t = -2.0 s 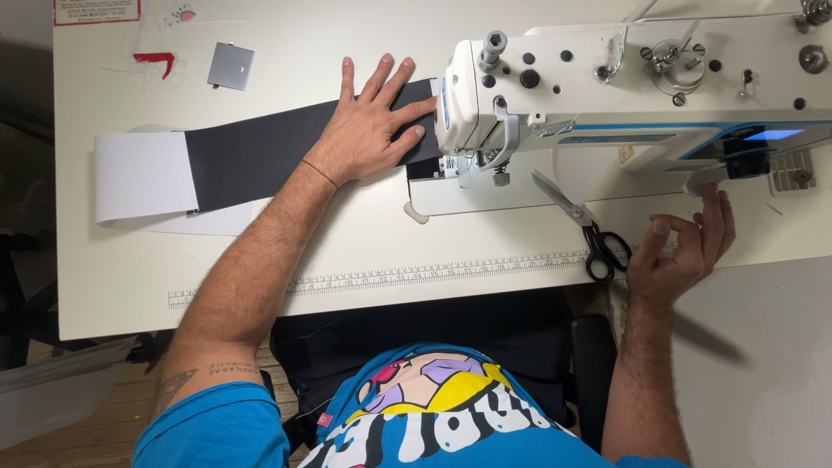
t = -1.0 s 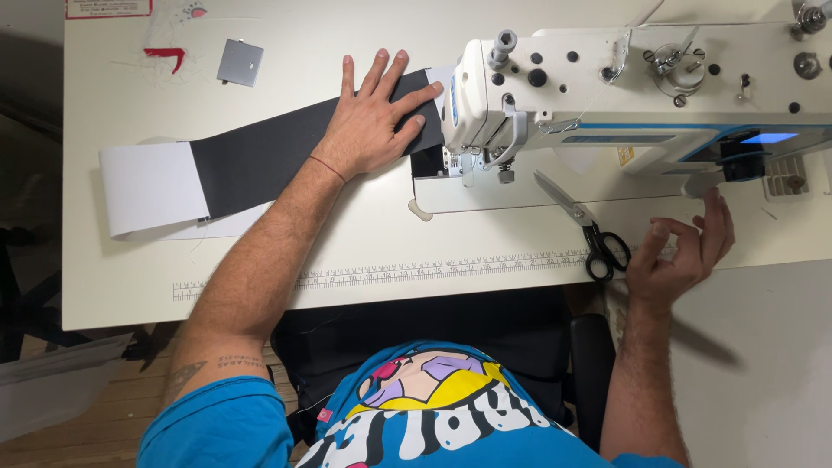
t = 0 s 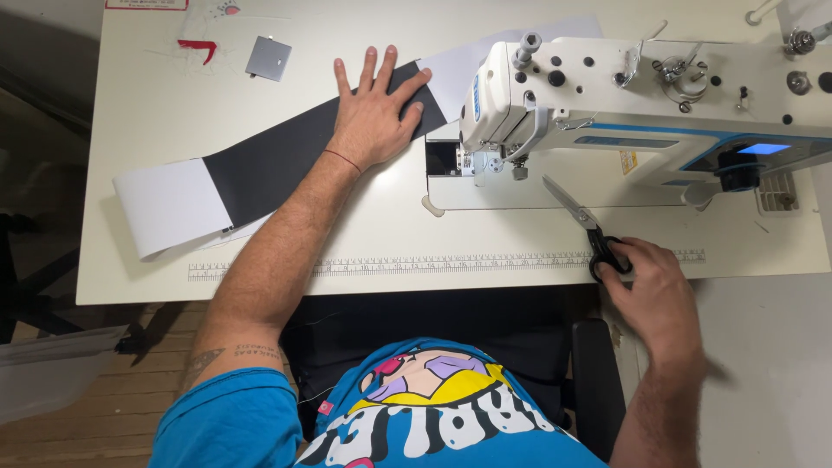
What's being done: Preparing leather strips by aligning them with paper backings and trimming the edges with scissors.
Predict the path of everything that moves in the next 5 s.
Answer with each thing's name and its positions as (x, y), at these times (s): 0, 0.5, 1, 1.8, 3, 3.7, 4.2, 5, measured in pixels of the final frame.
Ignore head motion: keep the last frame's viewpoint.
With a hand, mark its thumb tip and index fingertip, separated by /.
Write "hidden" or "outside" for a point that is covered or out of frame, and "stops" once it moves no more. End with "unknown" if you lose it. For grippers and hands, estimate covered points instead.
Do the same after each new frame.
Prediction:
sewn black and white strip: (307, 148) (288, 174) (286, 188) (277, 179) (270, 192) (221, 335) (74, 458) outside
black-handled scissors: (593, 230) (578, 244) (457, 211) (434, 174) (528, 246) (588, 223) hidden hidden
left hand: (419, 103)/(428, 71) (392, 109)/(387, 74) (388, 98)/(348, 58) (372, 73)/(366, 67) (372, 88)/(352, 64) (289, 249)/(260, 225) (227, 311)/(138, 301) outside
right hand: (603, 269)/(612, 246) (583, 285)/(595, 271) (481, 220)/(456, 254) (462, 168)/(435, 207) (531, 285)/(544, 282) (587, 255)/(606, 229) (280, 302)/(263, 249) (213, 358)/(193, 365)

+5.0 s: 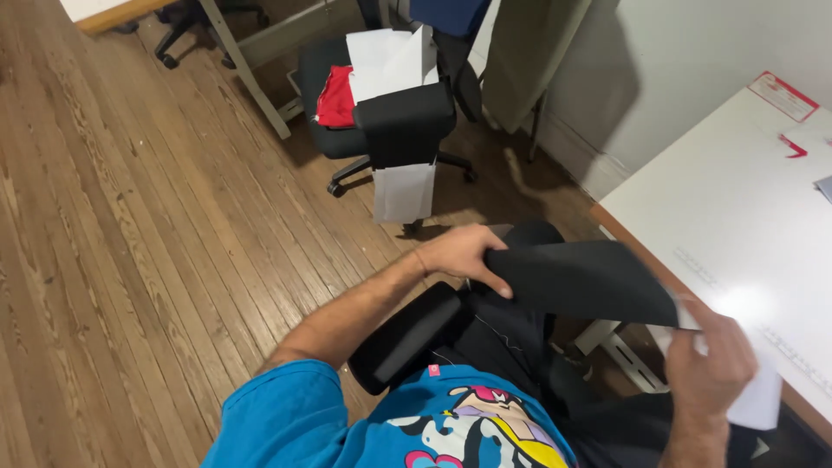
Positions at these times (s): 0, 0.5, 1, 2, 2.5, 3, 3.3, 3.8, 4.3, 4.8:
sewn black and white strip: (578, 279) (469, 248) (298, 394) outside hidden outside hidden hidden hidden outside
left hand: (511, 294)/(494, 275) (395, 239)/(388, 243) (302, 306)/(271, 339) outside unknown
right hand: (695, 308)/(689, 300) (616, 272)/(617, 266) (462, 309)/(470, 330) (313, 454)/(311, 451) outside outside outside outside outside outside

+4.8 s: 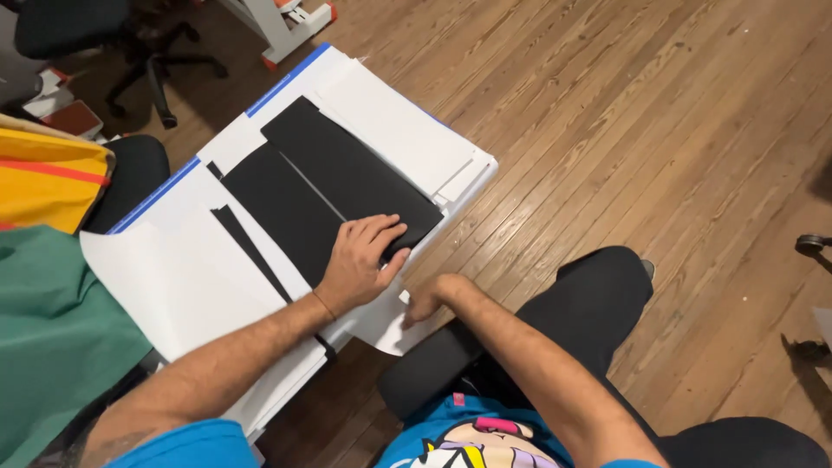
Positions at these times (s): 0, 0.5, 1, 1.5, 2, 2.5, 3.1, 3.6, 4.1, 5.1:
sewn black and white strip: (286, 212) (303, 223) stops
black leather strip: (351, 172) (389, 227) (713, 420) outside outside outside outside outside outside outside
white paper backing strip: (395, 130) (395, 130) (408, 139) (656, 377) outside (761, 423) (783, 446) (802, 466) (786, 465) hidden
left hand: (409, 253)/(404, 228) (434, 314)/(439, 297) (438, 210)/(443, 182) (654, 313)/(653, 325) outside/(811, 441) (763, 463)/(776, 452) (739, 443)/(758, 428) (734, 451)/(751, 435) (722, 449)/(735, 439) outside
right hand: (398, 323)/(410, 312) (451, 310)/(454, 232) (777, 405)/(772, 408) (775, 452)/(786, 437) (821, 461)/outside outside outside outside outside outside

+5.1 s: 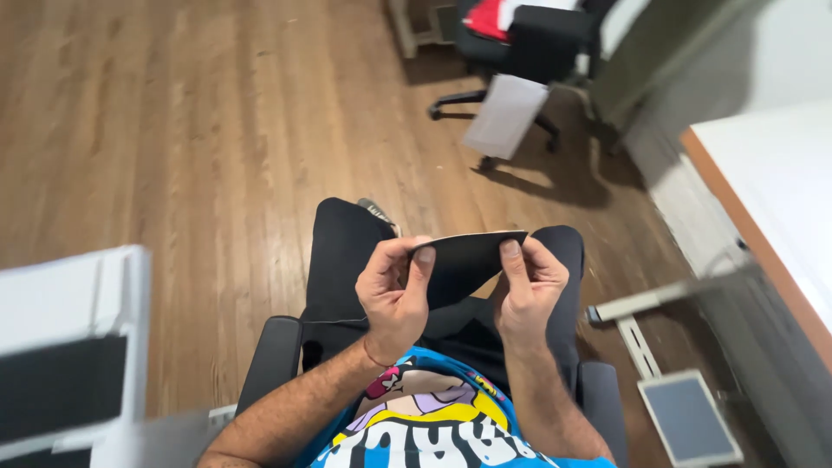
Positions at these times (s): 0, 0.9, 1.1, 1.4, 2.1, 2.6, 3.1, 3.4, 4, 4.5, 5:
black leather strip: (465, 268) (688, 124) (746, 158) (796, 239) outside outside (810, 197) (827, 198) outside stops
white paper backing strip: hidden (774, 212) (813, 273) outside outside outside outside outside outside outside outside
left hand: (425, 250)/(425, 243) (790, 186)/(806, 195) outside outside outside outside outside outside outside outside outside
right hand: (511, 244)/(504, 241) (733, 239)/(729, 242) (788, 264)/(776, 268) outside/(827, 348) outside outside outside outside outside outside outside

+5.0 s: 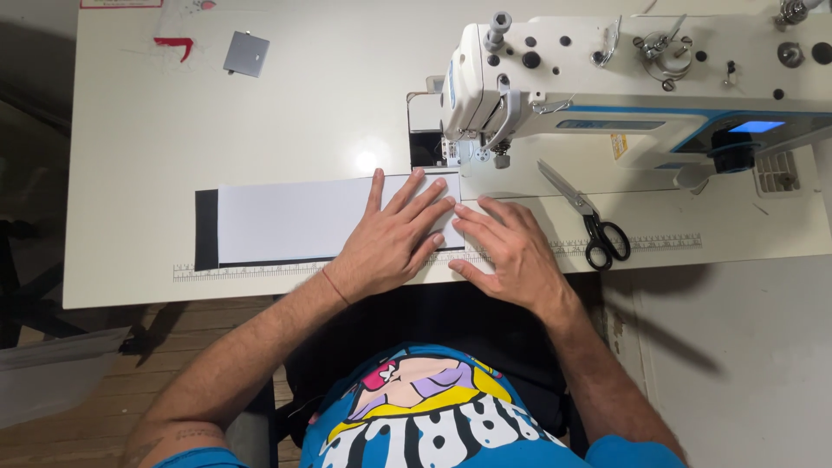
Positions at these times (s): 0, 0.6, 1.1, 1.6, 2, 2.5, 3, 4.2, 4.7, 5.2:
black leather strip: (207, 229) (211, 204) (211, 202) (207, 205) (206, 205) (209, 202) (211, 198) (211, 184) (213, 169) (215, 153)
white paper backing strip: (335, 218) (337, 194) (338, 192) (335, 196) (335, 195) (337, 193) (338, 187) (338, 174) (339, 159) (339, 150)
left hand: (443, 238)/(453, 201) (444, 210)/(454, 178) (444, 210)/(454, 177) (444, 213)/(454, 178) (444, 213)/(452, 177) (448, 208)/(439, 169) (446, 204)/(443, 178) (446, 195)/(445, 177) (443, 185)/(442, 168) (440, 179)/(441, 166)
right hand: (451, 265)/(455, 225) (452, 241)/(458, 201) (454, 244)/(457, 202) (556, 200)/(576, 178) (621, 213)/(663, 179) (632, 215)/(659, 179) (644, 211)/(643, 191) (612, 215)/(637, 189) (654, 209)/(692, 182) (659, 201)/(661, 189)

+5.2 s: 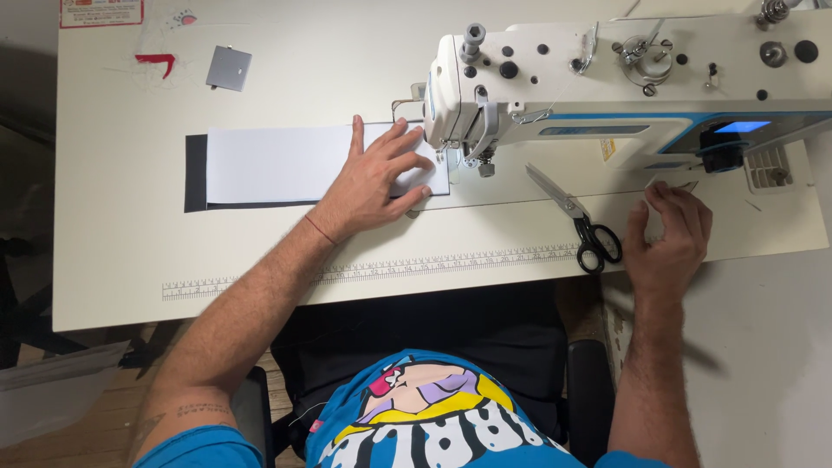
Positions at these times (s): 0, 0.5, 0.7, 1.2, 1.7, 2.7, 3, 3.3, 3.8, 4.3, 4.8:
black leather strip: (196, 173) (196, 176) (196, 175) (197, 169) (197, 162) (196, 159) (195, 156) (195, 151) (196, 153) (197, 149) (195, 157)
white paper backing strip: (322, 164) (323, 168) (320, 166) (320, 157) (318, 146) (318, 145) (315, 139) stops
left hand: (426, 189)/(426, 175) (422, 187)/(421, 168) (411, 186)/(410, 152) (409, 174)/(411, 139) (408, 163)/(410, 127) (406, 166)/(412, 132) (405, 158)/(411, 124) (405, 155)/(411, 123) (405, 156)/(411, 125) (406, 162)/(415, 135) (400, 154)/(407, 129)
right hand: (647, 203)/(648, 191) (646, 206)/(669, 184) (652, 207)/(672, 186) (652, 207)/(671, 187) (655, 206)/(663, 187) (650, 209)/(669, 187) (650, 209)/(669, 188) (655, 206)/(648, 194) (652, 209)/(670, 188) (657, 210)/(650, 193) (658, 213)/(676, 189)

